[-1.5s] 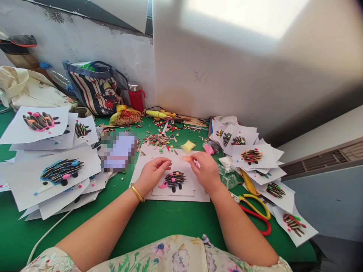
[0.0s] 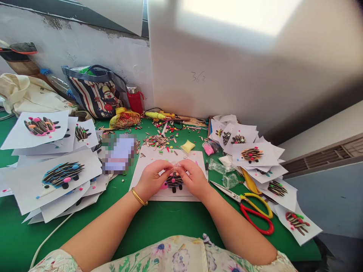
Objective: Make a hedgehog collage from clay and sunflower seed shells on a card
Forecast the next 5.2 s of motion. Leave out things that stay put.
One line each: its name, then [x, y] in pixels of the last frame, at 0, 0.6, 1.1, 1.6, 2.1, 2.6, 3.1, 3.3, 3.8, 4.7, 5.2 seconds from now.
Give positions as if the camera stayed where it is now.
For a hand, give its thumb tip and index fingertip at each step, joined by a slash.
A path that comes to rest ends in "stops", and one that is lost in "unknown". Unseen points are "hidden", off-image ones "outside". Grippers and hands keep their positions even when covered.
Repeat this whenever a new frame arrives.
packet of orange clay: [175, 167] [191, 178] [196, 193] [202, 192] [196, 179] [187, 179] [181, 177] [182, 177] [199, 158] stops
left hand: [173, 170]/[173, 169] [180, 172]/[181, 171] [181, 179]/[182, 174] [184, 178]/[187, 173] [182, 173]/[183, 171] [178, 173]/[178, 175] [177, 173]/[177, 174] [177, 173]/[179, 171] [171, 162]/[172, 156] [173, 166]/[171, 160] [172, 164]/[174, 160]
right hand: [178, 169]/[175, 170] [183, 174]/[184, 172] [184, 180]/[187, 176] [187, 176]/[190, 172] [185, 171]/[187, 172] [182, 173]/[185, 172] [180, 173]/[185, 172] [180, 173]/[183, 172] [198, 154]/[197, 153] [190, 167]/[186, 160] [189, 169]/[184, 165]

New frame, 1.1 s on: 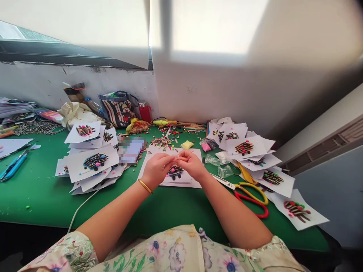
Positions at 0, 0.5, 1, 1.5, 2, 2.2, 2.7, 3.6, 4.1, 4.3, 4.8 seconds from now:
packet of orange clay: [178, 159] [181, 158] [178, 151] [172, 151] [168, 151] [168, 150] [185, 142] [181, 139] stops
left hand: [174, 162]/[176, 160] [176, 160]/[180, 158] [177, 159]/[178, 158] [174, 159]/[174, 161] [173, 159]/[173, 161] [173, 160]/[175, 158] [168, 151]/[170, 148] [170, 154]/[170, 151] [169, 152]/[172, 151] [166, 150]/[170, 156] [169, 153]/[169, 158]
right hand: [176, 161]/[180, 160] [179, 158]/[182, 157] [178, 156]/[181, 159] [176, 158]/[179, 159] [175, 159]/[180, 160] [175, 159]/[179, 160] [191, 146]/[191, 147] [184, 156]/[181, 151] [183, 157]/[179, 154] stops

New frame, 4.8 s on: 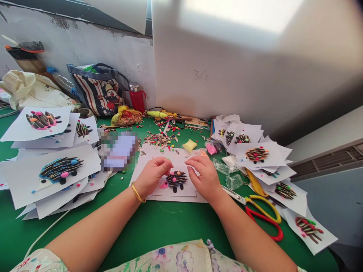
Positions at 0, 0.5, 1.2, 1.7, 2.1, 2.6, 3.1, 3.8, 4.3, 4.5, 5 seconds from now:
left hand: [174, 162]/[172, 167] [174, 162]/[176, 164] [173, 160]/[175, 168] [179, 167]/[175, 175] [183, 173]/[178, 184] [171, 161]/[174, 171] stops
right hand: [190, 167]/[184, 164] [189, 169]/[183, 165] [188, 170]/[182, 166] [186, 173]/[179, 168] [180, 179]/[177, 178] [188, 181]/[186, 182] [185, 181]/[184, 181] [184, 181]/[182, 181] [194, 167]/[191, 169] [205, 160]/[201, 161] [195, 162]/[195, 163]

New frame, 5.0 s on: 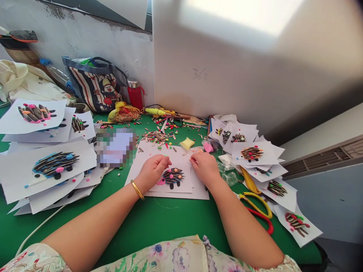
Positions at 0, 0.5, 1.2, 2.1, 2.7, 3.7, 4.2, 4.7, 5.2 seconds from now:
left hand: [169, 157]/[170, 166] [178, 170]/[177, 174] [180, 169]/[177, 176] [175, 165]/[178, 169] [169, 157]/[170, 162] [170, 160]/[170, 164] [170, 162]/[170, 167] [170, 162]/[170, 169] [167, 160]/[168, 161]
right hand: [192, 160]/[192, 161] [175, 175]/[178, 173] [177, 176]/[178, 172] [187, 167]/[182, 165] [187, 168]/[184, 169] [186, 175]/[185, 174] [187, 175]/[185, 175] [186, 174]/[183, 175] [187, 169]/[184, 169]

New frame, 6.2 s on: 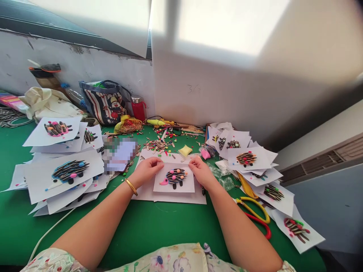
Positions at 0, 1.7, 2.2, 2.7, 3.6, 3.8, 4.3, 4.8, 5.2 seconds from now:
white card with pink-nosed seed hedgehog: [175, 178] [269, 189] [273, 204] [269, 206] stops
black pen: [203, 190] [203, 190] [203, 190] [203, 190] [203, 190] [203, 183] [186, 167] [188, 170] [184, 177]
left hand: [165, 165]/[163, 167] [259, 184]/[251, 182] [265, 196]/[262, 196] [194, 163]/[196, 162] [173, 189]/[174, 183] [169, 185]/[173, 180] [165, 189]/[171, 177] [161, 190]/[168, 173] [163, 191]/[169, 174]

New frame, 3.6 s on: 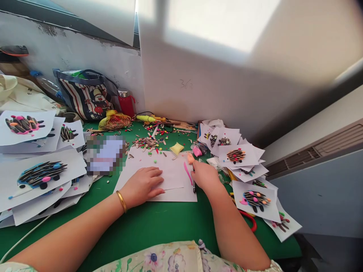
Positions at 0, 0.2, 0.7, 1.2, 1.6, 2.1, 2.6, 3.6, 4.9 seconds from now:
black pen: [193, 184] [193, 182] [176, 167] [177, 170] [173, 177] [173, 175] [168, 181] stops
left hand: [163, 190]/[164, 183] [159, 185]/[163, 180] [154, 189]/[161, 177] [150, 191]/[157, 173] stops
right hand: [195, 171]/[195, 167] [195, 173]/[194, 166] [185, 163]/[184, 157] [170, 172]/[167, 170] [166, 175]/[161, 175] [167, 176]/[166, 172] [160, 184]/[158, 182] stops

